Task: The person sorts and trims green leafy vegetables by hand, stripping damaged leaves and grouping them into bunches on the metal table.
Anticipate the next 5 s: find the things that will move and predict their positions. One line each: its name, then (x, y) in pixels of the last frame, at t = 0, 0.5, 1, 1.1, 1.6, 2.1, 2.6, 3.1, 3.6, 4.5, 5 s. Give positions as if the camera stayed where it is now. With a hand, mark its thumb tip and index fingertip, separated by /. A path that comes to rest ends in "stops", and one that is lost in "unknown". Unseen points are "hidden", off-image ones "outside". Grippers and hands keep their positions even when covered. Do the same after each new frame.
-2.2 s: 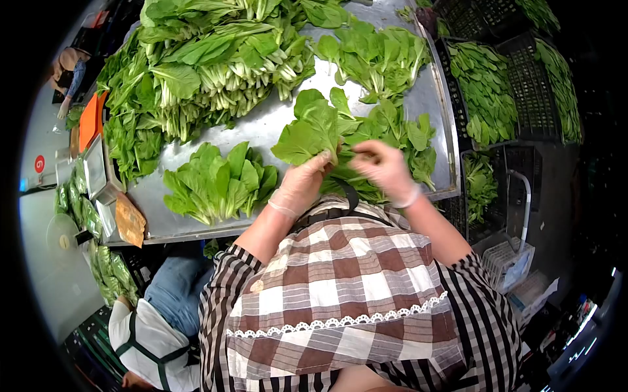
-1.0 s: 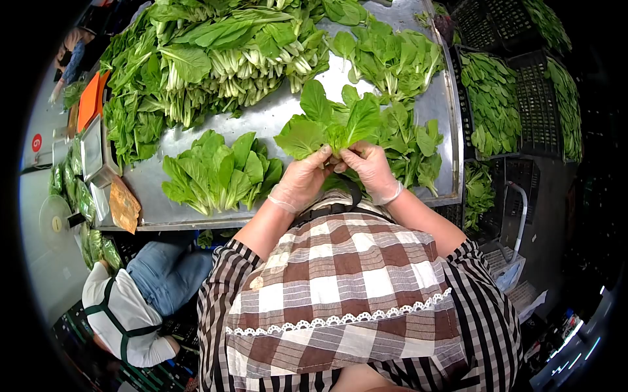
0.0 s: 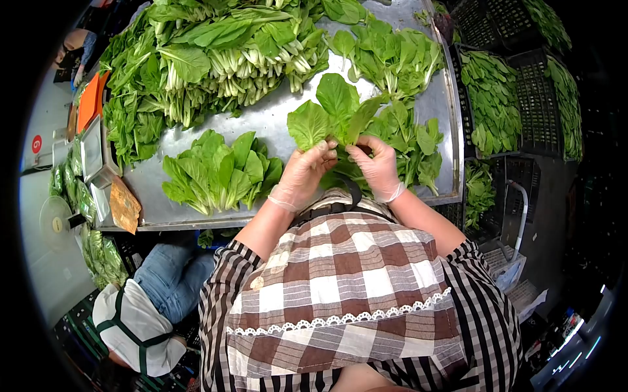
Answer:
bunch of leafy greens: (332, 118) (341, 118) (342, 122) (338, 122) (346, 128) (328, 127) (326, 122) (326, 126) (321, 123) (319, 114) (307, 123)
loose green leaves: hidden hidden hidden hidden hidden (370, 131) (473, 134) hidden hidden hidden hidden
left hand: (321, 144)/(328, 136) (325, 148)/(329, 136) (319, 146)/(315, 123) (311, 143)/(305, 119) (335, 153)/(327, 121) (329, 148)/(331, 135) (318, 138)/(325, 133) (327, 157)/(329, 133) (322, 142)/(325, 148) (333, 142)/(333, 135) (335, 145)/(338, 144)
right hand: (349, 149)/(351, 145) (356, 143)/(356, 140) (363, 138)/(361, 137) (363, 138)/(360, 137) (344, 152)/(344, 143) (345, 153)/(342, 151) (465, 152)/(464, 151) (440, 109)/(441, 107) (432, 83)/(433, 85) (338, 152)/(353, 146) (346, 153)/(352, 146)

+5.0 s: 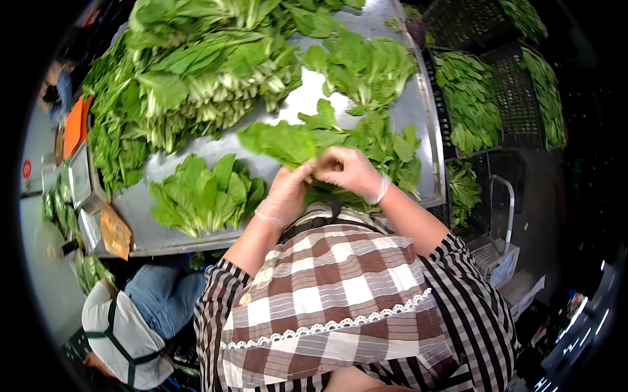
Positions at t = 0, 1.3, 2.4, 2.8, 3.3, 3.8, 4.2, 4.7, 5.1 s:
bunch of leafy greens: (283, 143) (277, 128) (282, 141) (285, 133) (285, 129) (287, 132) (286, 133) (298, 130) (227, 150)
left hand: (311, 163)/(315, 160) (299, 155)/(303, 148) (314, 167)/(317, 158) (313, 162)/(320, 155) (312, 159)/(316, 148) (306, 166)/(314, 161) (308, 167)/(312, 159) (307, 166)/(310, 156) (258, 183)/(254, 162)
right hand: (323, 169)/(328, 162) (316, 154)/(318, 146) (323, 162)/(324, 165) (387, 114)/(395, 121) (394, 111)/(391, 114) (320, 168)/(317, 179) (317, 171)/(321, 174) (312, 171)/(311, 171) (301, 169)/(300, 171)

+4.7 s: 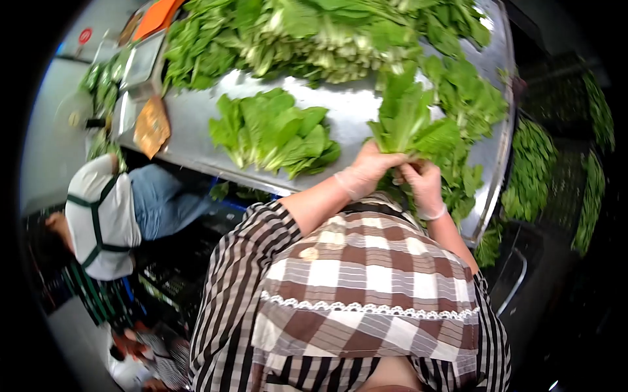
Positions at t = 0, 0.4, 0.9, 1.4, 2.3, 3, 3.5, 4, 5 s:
bunch of leafy greens: (410, 122) (346, 103) (232, 128) (238, 124) hidden hidden hidden hidden hidden
left hand: (408, 158)/(411, 150) (364, 148)/(363, 128) (240, 156)/(228, 146) (239, 144)/(219, 133) (219, 142)/(202, 129) (375, 148)/(383, 129) (387, 152)/(391, 133) (367, 181)/(367, 169) (404, 161)/(408, 153)
right hand: (402, 164)/(399, 163) (395, 157)/(391, 158) (403, 176)/(403, 182) (423, 172)/(428, 175) (476, 127)/(485, 123) (480, 141)/(483, 144) (464, 111)/(465, 111) (447, 141)/(448, 144) (410, 162)/(415, 141)

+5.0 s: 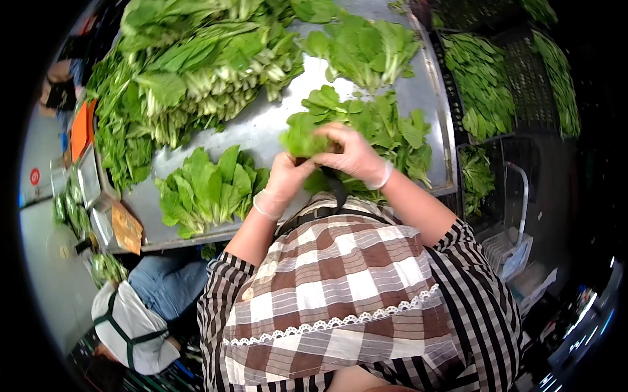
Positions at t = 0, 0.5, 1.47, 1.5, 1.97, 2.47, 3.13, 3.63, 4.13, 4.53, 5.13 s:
bunch of leafy greens: hidden (403, 55) (392, 53) (378, 59) (312, 115) (293, 129) (287, 151) (288, 121) (286, 124) (278, 132) (283, 121)
small leafy sprig: (304, 139) (482, 155) hidden hidden hidden hidden hidden hidden hidden hidden hidden
left hand: (316, 157)/(317, 147) (338, 170)/(339, 150) (334, 146)/(336, 137) (336, 144)/(338, 135) (327, 143)/(326, 136) (331, 151)/(331, 143) (330, 154)/(334, 142) (327, 139)/(326, 132) (320, 148)/(323, 138) (319, 145)/(322, 138) (323, 148)/(319, 127)
right hand: (315, 159)/(313, 135) (487, 158)/(487, 157) (388, 108)/(395, 106) (383, 114)/(390, 111) (340, 158)/(347, 151) (342, 146)/(342, 152) (386, 83)/(394, 85) (344, 140)/(351, 136) (334, 155)/(332, 148) (341, 142)/(336, 145) (331, 150)/(336, 147)

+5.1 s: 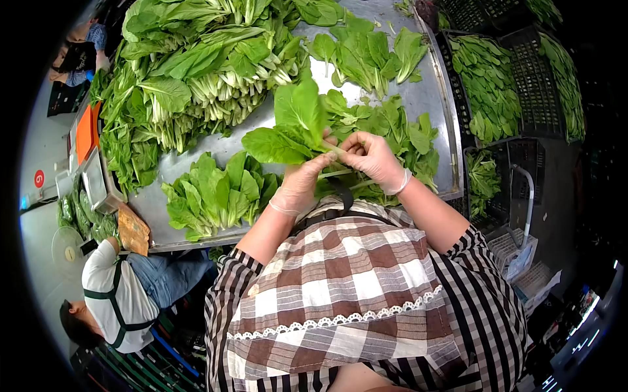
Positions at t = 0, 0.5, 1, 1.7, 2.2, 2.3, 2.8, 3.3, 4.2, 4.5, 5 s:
bunch of leafy greens: (291, 127) (281, 140) (312, 131) (302, 123) (293, 124) (294, 125) (284, 132) (282, 129) (290, 130) (289, 130) (280, 129)
left hand: (332, 155)/(327, 133) (330, 154)/(327, 135) (334, 161)/(332, 149) (315, 147)/(318, 137) (317, 144)/(319, 134) (318, 146)/(319, 135) (308, 145)/(314, 147) (309, 141)/(315, 138) (308, 142)/(316, 140) (310, 141)/(317, 136) (307, 146)/(306, 139)
right hand: (339, 156)/(344, 153) (340, 158)/(342, 149) (341, 156)/(339, 158) (402, 78)/(409, 80) (379, 115)/(372, 113) (360, 132)/(353, 131) (374, 87)/(385, 89) (367, 110)/(362, 112) (400, 88)/(401, 88) (380, 112)/(380, 113) (346, 173)/(345, 167)

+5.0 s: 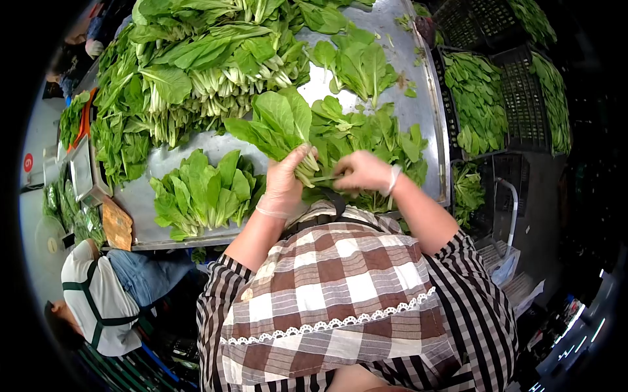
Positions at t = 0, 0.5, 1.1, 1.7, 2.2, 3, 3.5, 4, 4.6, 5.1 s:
bunch of leafy greens: (279, 129) (277, 127) (281, 130) (279, 131) (287, 129) (285, 125) (280, 123) (216, 156) (172, 195) (175, 189)
left hand: (304, 148)/(303, 141) (302, 145)/(301, 137) (306, 146)/(308, 137) (306, 149)/(305, 135) (312, 153)/(314, 144) (309, 152)/(316, 148) (302, 152)/(305, 143) (241, 188)/(219, 167) (177, 214)/(165, 210) (169, 206)/(161, 205)
right hand: (340, 177)/(339, 171) (384, 102)/(390, 103) (338, 145)/(340, 140) (327, 156)/(326, 151) (327, 157)/(328, 157) (350, 141)/(351, 132) (317, 163)/(319, 154) (343, 171)/(343, 147) (354, 166)/(359, 163) (355, 169)/(360, 165)

